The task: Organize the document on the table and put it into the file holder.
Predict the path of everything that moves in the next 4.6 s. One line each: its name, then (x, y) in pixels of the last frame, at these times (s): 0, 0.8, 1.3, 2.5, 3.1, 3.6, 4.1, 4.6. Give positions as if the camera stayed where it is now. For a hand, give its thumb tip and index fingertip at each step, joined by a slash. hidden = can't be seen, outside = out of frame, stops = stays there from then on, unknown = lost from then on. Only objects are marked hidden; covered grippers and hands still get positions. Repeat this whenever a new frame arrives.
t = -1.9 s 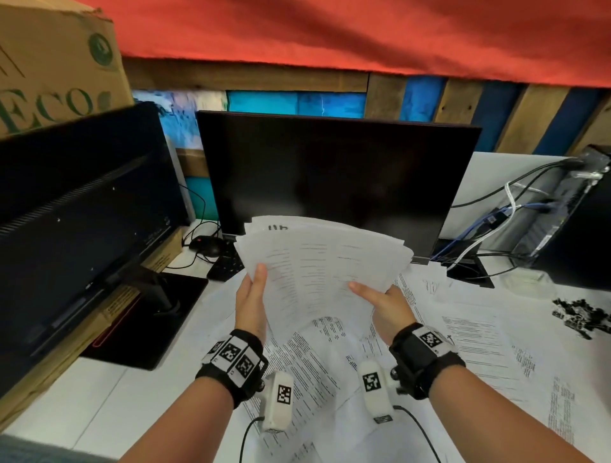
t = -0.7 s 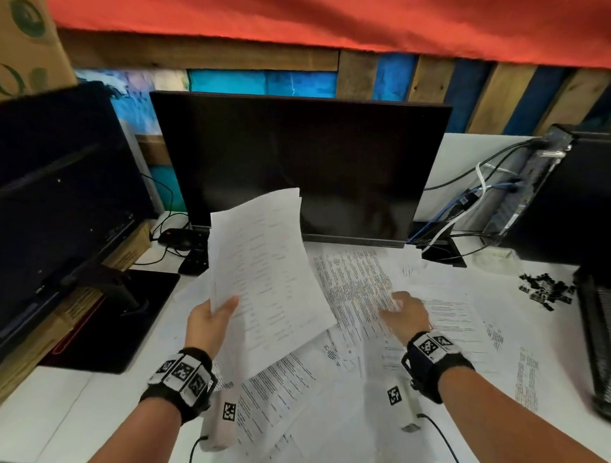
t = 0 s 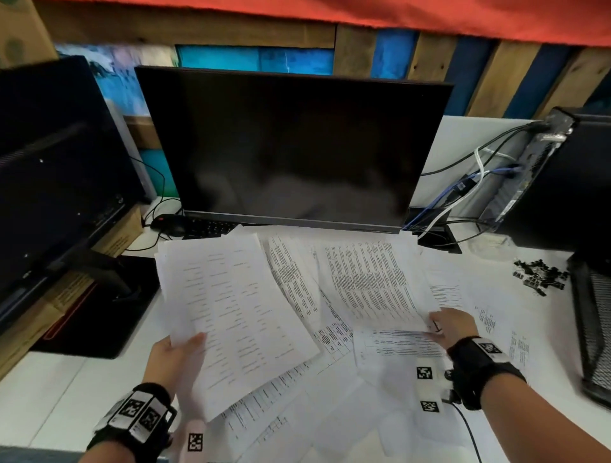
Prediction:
stack of printed papers: (234, 318) (253, 322) (271, 326) (303, 334) (320, 331) (334, 328) (327, 328) (332, 324)
left hand: (202, 338)/(200, 336) (224, 342)/(219, 339) (245, 342)/(239, 338) (266, 338)/(268, 337) (276, 337)/(279, 340) (285, 327)/(288, 330) (284, 332)/(283, 331) (296, 354)/(294, 329)
right hand: (419, 309)/(426, 317) (508, 358)/(496, 347) (462, 353)/(464, 347) (409, 363)/(408, 352) (425, 355)/(427, 350) (385, 356)/(389, 350) (383, 360)/(376, 348) (379, 373)/(378, 345)

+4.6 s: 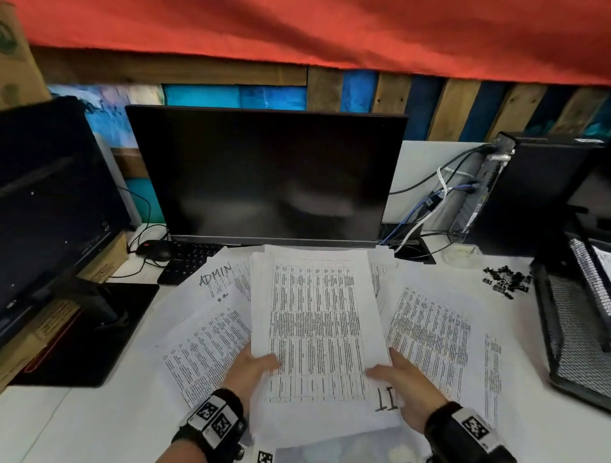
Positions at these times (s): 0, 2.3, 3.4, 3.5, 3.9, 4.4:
stack of printed papers: (318, 339) outside hidden hidden hidden hidden
printed sheets marked ADMIN: (205, 346) (205, 346) (238, 337) (245, 337) (264, 323) (334, 315)

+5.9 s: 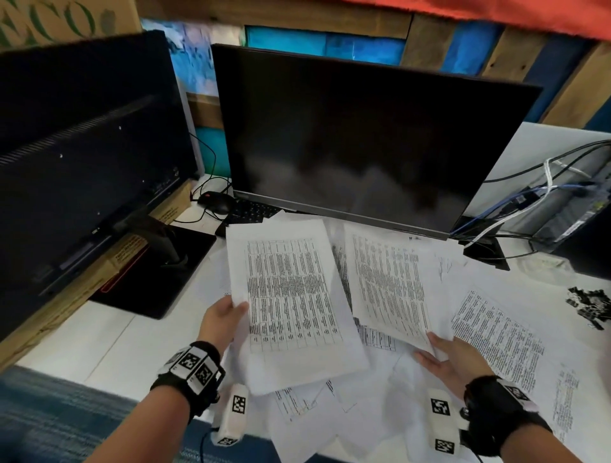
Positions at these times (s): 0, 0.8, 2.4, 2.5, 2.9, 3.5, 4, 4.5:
printed sheets marked ADMIN: (391, 284) (442, 309) hidden hidden hidden outside stops
paper stack marked IT: (291, 298) (315, 320) (361, 326) (361, 326) (361, 326) (361, 326) (351, 326) (344, 315)
left hand: (244, 304)/(251, 303) (266, 332)/(275, 312) unknown
right hand: (427, 336)/(421, 338) (479, 362)/(484, 362) unknown

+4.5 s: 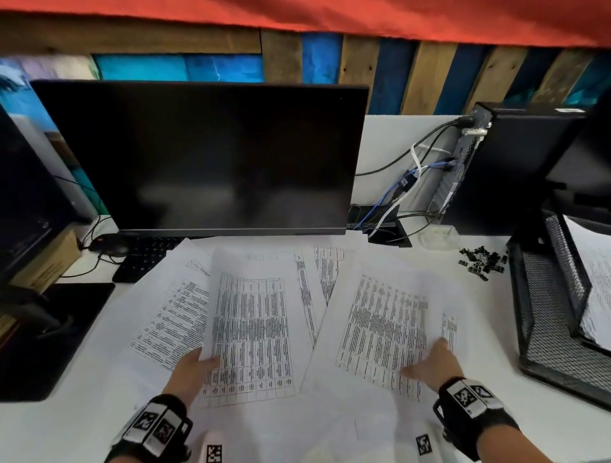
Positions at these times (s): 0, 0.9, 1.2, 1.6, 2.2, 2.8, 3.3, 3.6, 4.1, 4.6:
paper stack marked IT: (253, 334) (286, 341) (273, 340) (271, 340) (315, 346) (306, 350) (328, 345) (338, 273) (297, 277) (292, 276)
left hand: (219, 362)/(223, 357) (244, 369)/(241, 362) (232, 371)/(225, 367) (231, 372)/(225, 366) (246, 349)/(238, 348) (264, 368)/(251, 344) (277, 363)/(276, 330) (269, 318)/(271, 294) (259, 275)/(244, 254) (241, 259)/(224, 237)
right hand: (400, 372)/(444, 343) (408, 362)/(456, 351) (414, 367)/(481, 350) (448, 343)/(460, 344) (379, 353)/(382, 341) (336, 345)/(354, 334) (354, 353)/(362, 342) (368, 314)/(369, 295) (338, 275)/(343, 251) (348, 257)/(343, 237)

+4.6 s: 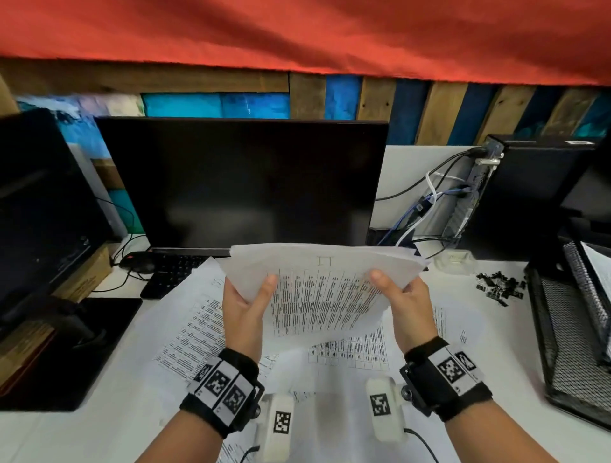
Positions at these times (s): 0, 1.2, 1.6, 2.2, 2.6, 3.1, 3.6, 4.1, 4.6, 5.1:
paper stack marked IT: (323, 294) (353, 275) (394, 310) hidden hidden hidden (597, 378) (597, 378) (597, 378) hidden
stack of printed table sheets: hidden hidden hidden (356, 318) (356, 318) (356, 318) (356, 318) (346, 314) (381, 304) (282, 339)
left hand: (276, 277)/(257, 257) (299, 330)/(293, 314) (336, 352)/(339, 335) unknown
right hand: (378, 277)/(369, 259) (359, 311)/(380, 314) (417, 381)/(420, 359) unknown

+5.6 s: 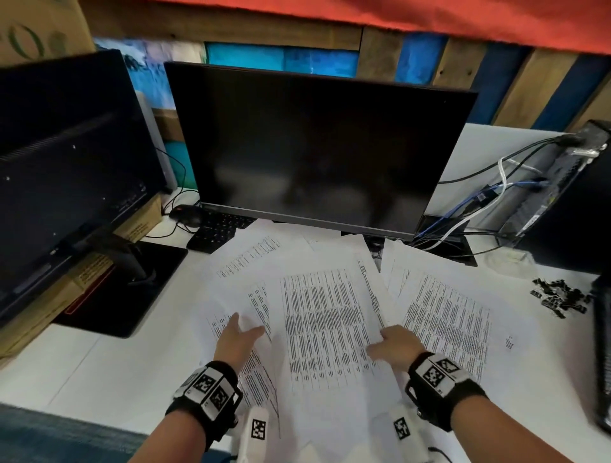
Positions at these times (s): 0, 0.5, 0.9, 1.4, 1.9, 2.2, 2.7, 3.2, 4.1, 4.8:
stack of printed table sheets: (323, 327) (335, 331) (334, 321) (332, 247) (330, 252) (332, 254) (338, 272) (338, 266) (384, 307) (553, 390)
left hand: (263, 326)/(235, 312) (277, 322)/(250, 320) (280, 322)/(254, 317) (300, 276)/(289, 258) (307, 269)/(291, 240) (310, 268)/(290, 236) (315, 271)/(299, 248) (312, 269)/(297, 251) (365, 377)/(359, 346) unknown
right hand: (369, 349)/(381, 348) (371, 335)/(377, 321) (372, 322)/(369, 307) (387, 288)/(383, 271) (374, 272)/(377, 254) (382, 243)/(388, 230) (432, 208)/(418, 207) (371, 266)/(384, 239) (440, 380)/(431, 368) unknown

